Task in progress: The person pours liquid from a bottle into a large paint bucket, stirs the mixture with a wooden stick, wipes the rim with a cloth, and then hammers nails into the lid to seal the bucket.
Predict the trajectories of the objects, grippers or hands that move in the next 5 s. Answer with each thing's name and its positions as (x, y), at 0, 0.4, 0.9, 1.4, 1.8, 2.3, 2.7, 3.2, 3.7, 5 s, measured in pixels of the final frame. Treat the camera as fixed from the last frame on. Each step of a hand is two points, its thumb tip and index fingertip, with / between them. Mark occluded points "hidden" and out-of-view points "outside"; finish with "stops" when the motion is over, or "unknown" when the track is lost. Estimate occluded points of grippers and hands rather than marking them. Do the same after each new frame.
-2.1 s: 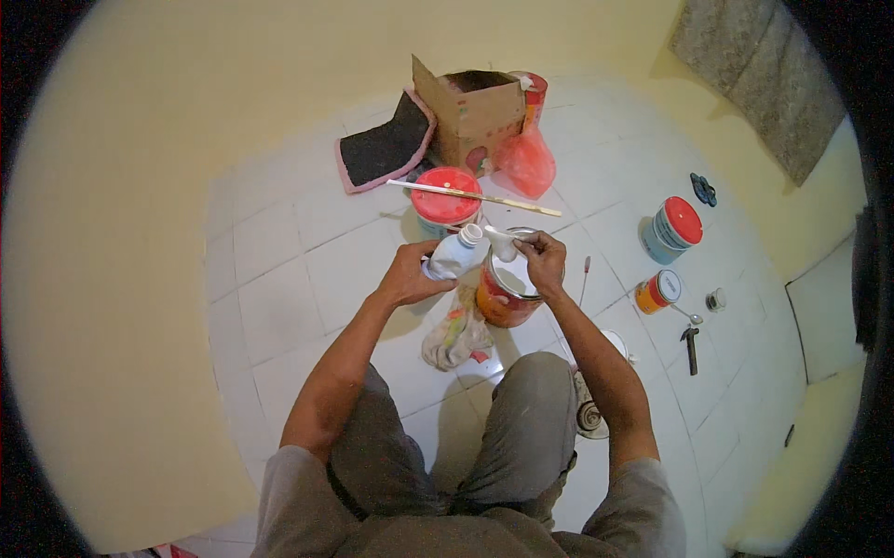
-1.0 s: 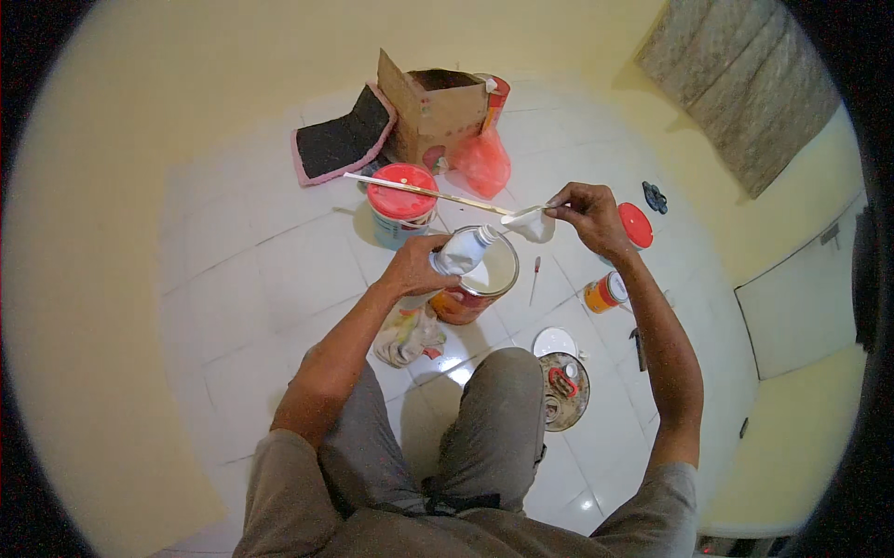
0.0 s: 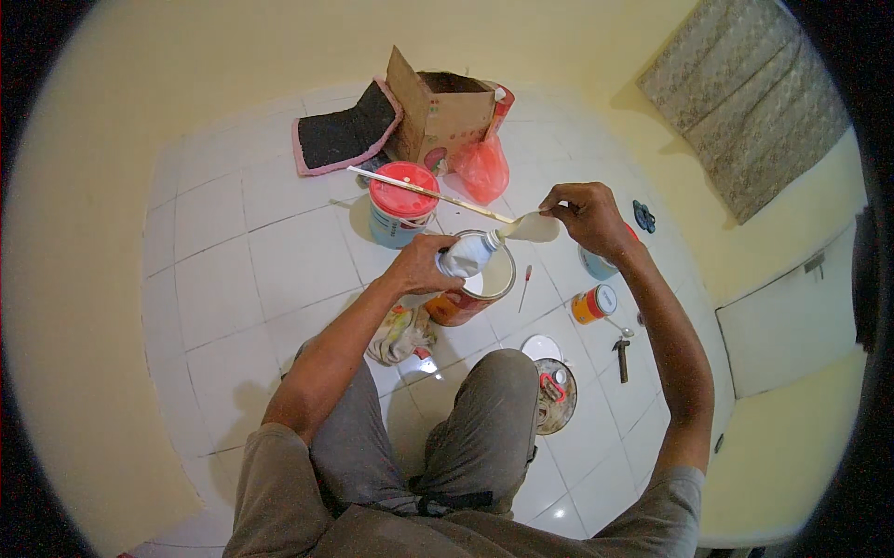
paint-coated plastic cup scoop: (532, 226) (533, 224) (533, 223) (532, 222) (533, 221) (530, 219) (525, 218) (519, 220) (513, 221) (508, 227)
right hand: (548, 210)/(545, 204) (548, 207)/(546, 203) (549, 202)/(546, 202) (555, 203)/(546, 201) (558, 202)/(545, 200) (551, 200)/(539, 198) (547, 201)/(534, 195) (535, 203)/(530, 197) (534, 204)/(528, 198) (522, 210)/(526, 206)

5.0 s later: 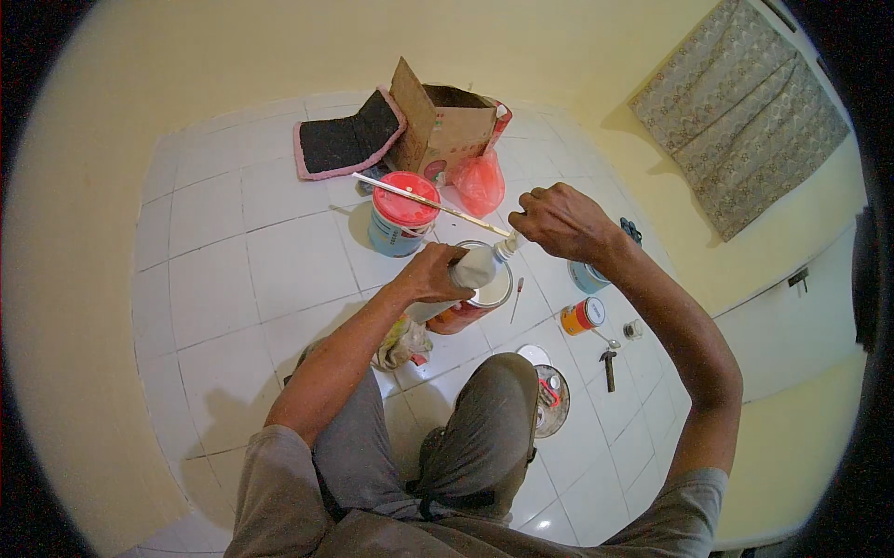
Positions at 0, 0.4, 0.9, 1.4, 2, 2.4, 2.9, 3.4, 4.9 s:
white plastic bottle: (471, 271) (471, 270) (472, 271) (464, 273) (451, 269) (428, 266) (416, 264) (424, 265) (429, 266)
paint-coated plastic cup scoop: (515, 239) (516, 239) (518, 238) (521, 241) (511, 251) (480, 274) (459, 285) (460, 286) (469, 271)
left hand: (466, 297)/(468, 259) (465, 296)/(468, 258) (464, 296)/(469, 257) (458, 296)/(462, 261) (451, 293)/(450, 261) (433, 290)/(431, 254) (426, 288)/(419, 250) (430, 290)/(423, 252) (433, 290)/(432, 257)
right hand: (529, 223)/(533, 219) (529, 223)/(534, 218) (527, 225)/(536, 218) (540, 230)/(536, 223) (527, 243)/(522, 236) (490, 266)/(486, 260) (464, 282)/(461, 274) (455, 277)/(458, 273) (476, 264)/(481, 262)

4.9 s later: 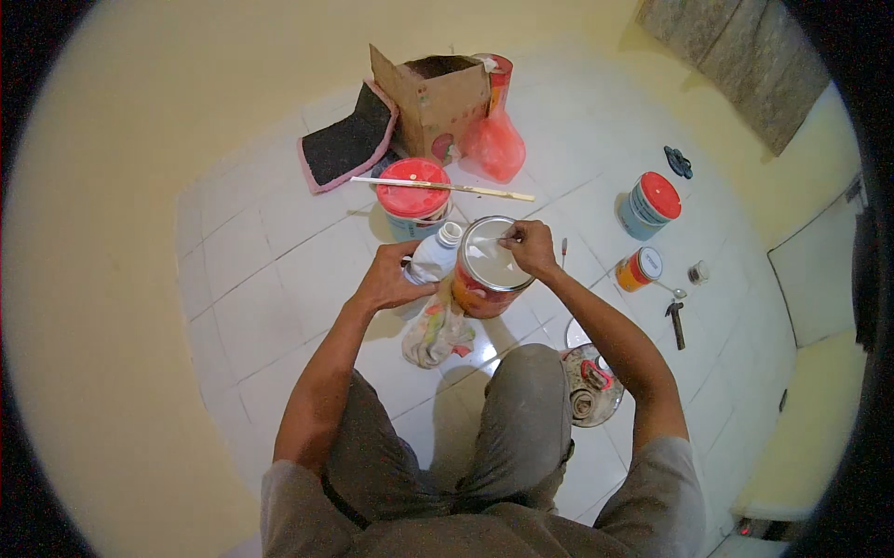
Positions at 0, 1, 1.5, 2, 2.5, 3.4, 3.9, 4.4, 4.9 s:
white plastic bottle: (432, 258) (428, 256) (423, 260) (426, 257) (452, 255) (478, 253) stops
paint-coated plastic cup scoop: (493, 248) (494, 252) (484, 242) (494, 204) (532, 200) (538, 205) (535, 200) stops
left hand: (440, 284)/(434, 247) (434, 283)/(427, 245) (432, 286)/(423, 250) (432, 284)/(425, 249) (458, 282)/(452, 244) (478, 281)/(475, 242) stops
right hand: (498, 239)/(504, 235) (505, 243)/(508, 242) (491, 234)/(496, 234) (504, 203)/(506, 204) (553, 185)/(555, 183) (551, 181)/(548, 177) (546, 174)/(542, 170) (546, 169)/(542, 168) (550, 168)/(535, 164)

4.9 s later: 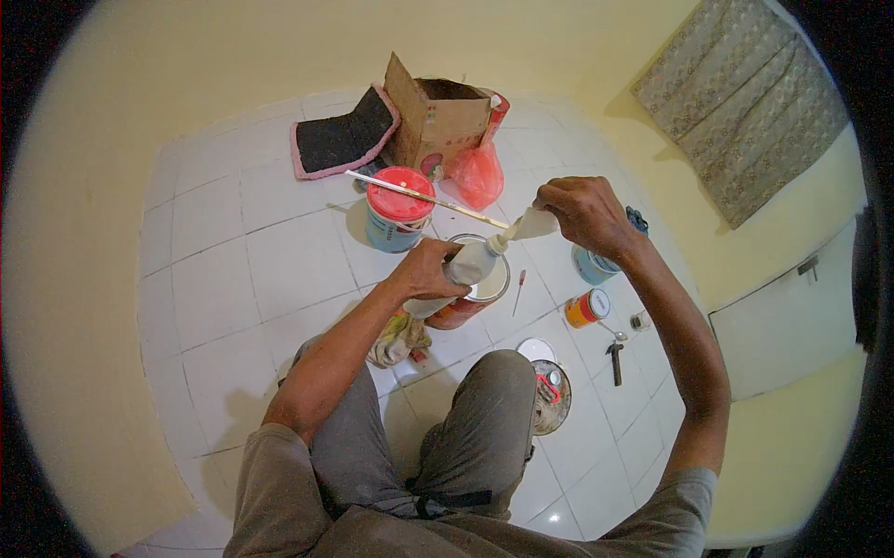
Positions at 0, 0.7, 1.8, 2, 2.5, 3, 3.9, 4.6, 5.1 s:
paint-coated plastic cup scoop: (534, 223) (532, 219) (527, 223) (526, 224) (519, 226) (511, 231) (502, 238) stops
right hand: (553, 206)/(543, 200) (556, 204)/(540, 195) (544, 211)/(539, 203) (537, 213)/(535, 204) (529, 213)/(527, 205) (528, 217)/(526, 211) (517, 226)/(519, 220) (511, 228)/(517, 222) (508, 227)/(517, 221)

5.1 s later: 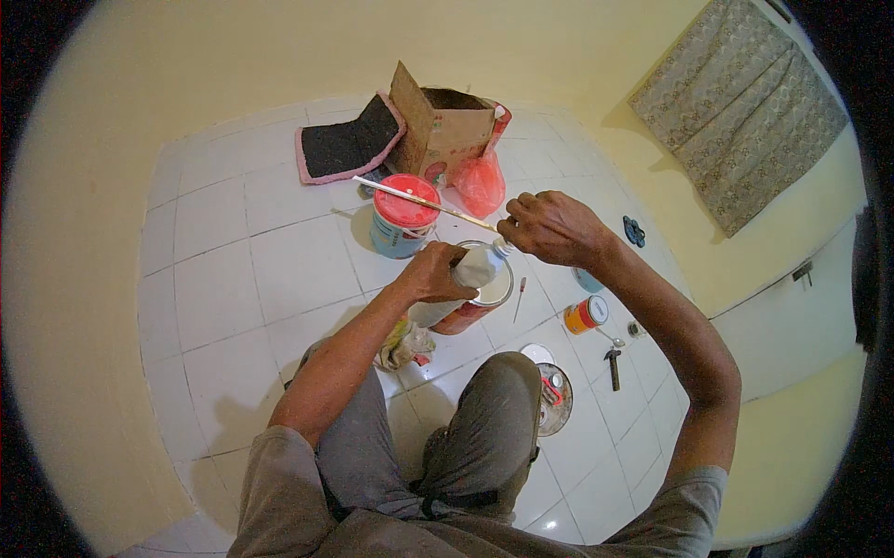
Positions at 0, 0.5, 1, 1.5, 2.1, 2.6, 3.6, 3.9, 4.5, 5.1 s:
white plastic bottle: (472, 269) (471, 270) (473, 269) (473, 270) (471, 268) (464, 272) (433, 261) (444, 266) (443, 258) (377, 246)
paint-coated plastic cup scoop: (506, 241) (505, 241) (508, 240) (507, 241) (514, 235) (524, 233) (465, 278) (460, 279) (470, 292) (470, 292)
left hand: (469, 291)/(469, 261) (469, 292)/(471, 262) (470, 292)/(471, 262) (470, 292)/(470, 261) (465, 293)/(465, 259) (459, 293)/(460, 263) (428, 284)/(424, 244) (432, 285)/(434, 246) (435, 282)/(423, 236) (348, 251)/(330, 219)
right hand: (514, 232)/(523, 226) (518, 230)/(522, 226) (519, 228)/(525, 224) (521, 228)/(526, 224) (527, 225)/(528, 219) (542, 221)/(533, 215) (474, 276)/(473, 273) (471, 277)/(469, 273) (501, 277)/(509, 269) (404, 355)/(405, 338)

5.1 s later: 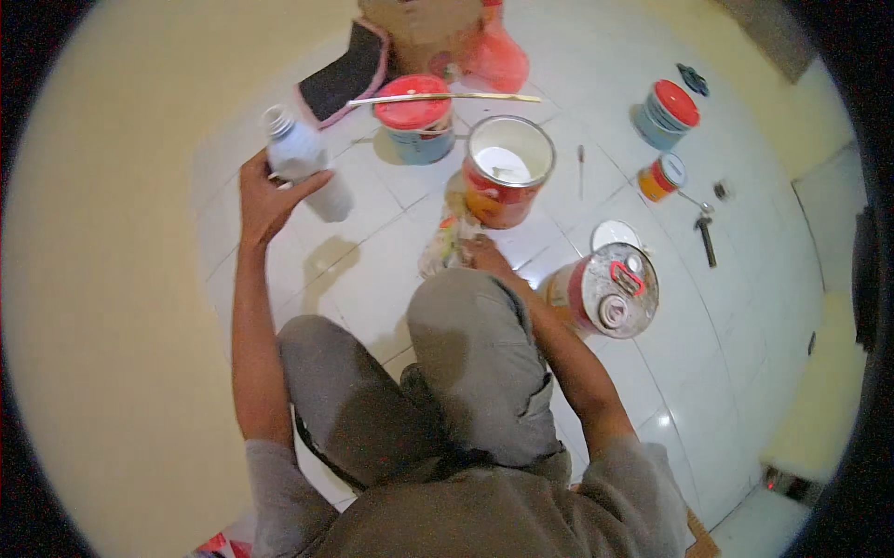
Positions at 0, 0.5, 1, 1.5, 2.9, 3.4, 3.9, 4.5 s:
white plastic bottle: (303, 162) (343, 258) (373, 262) (387, 262) (395, 257) stops
round white paint can lid: (615, 234) (615, 234) (615, 234) (615, 234) (615, 234) (603, 229) (558, 223) (551, 224)
left hand: (314, 178)/(291, 156) (350, 263)/(335, 247) (393, 266)/(377, 248) (407, 272)/(379, 238) (300, 222)/(286, 185) (313, 239)/(296, 200) (312, 239)/(287, 197) (314, 237)/(284, 191)
right hand: (453, 262)/(450, 243) (451, 256)/(455, 250) (514, 256)/(515, 238) (618, 258)/(660, 245) (655, 268)/(660, 265) (623, 233)/(618, 246) (582, 214)/(579, 226) (577, 223)/(572, 228)

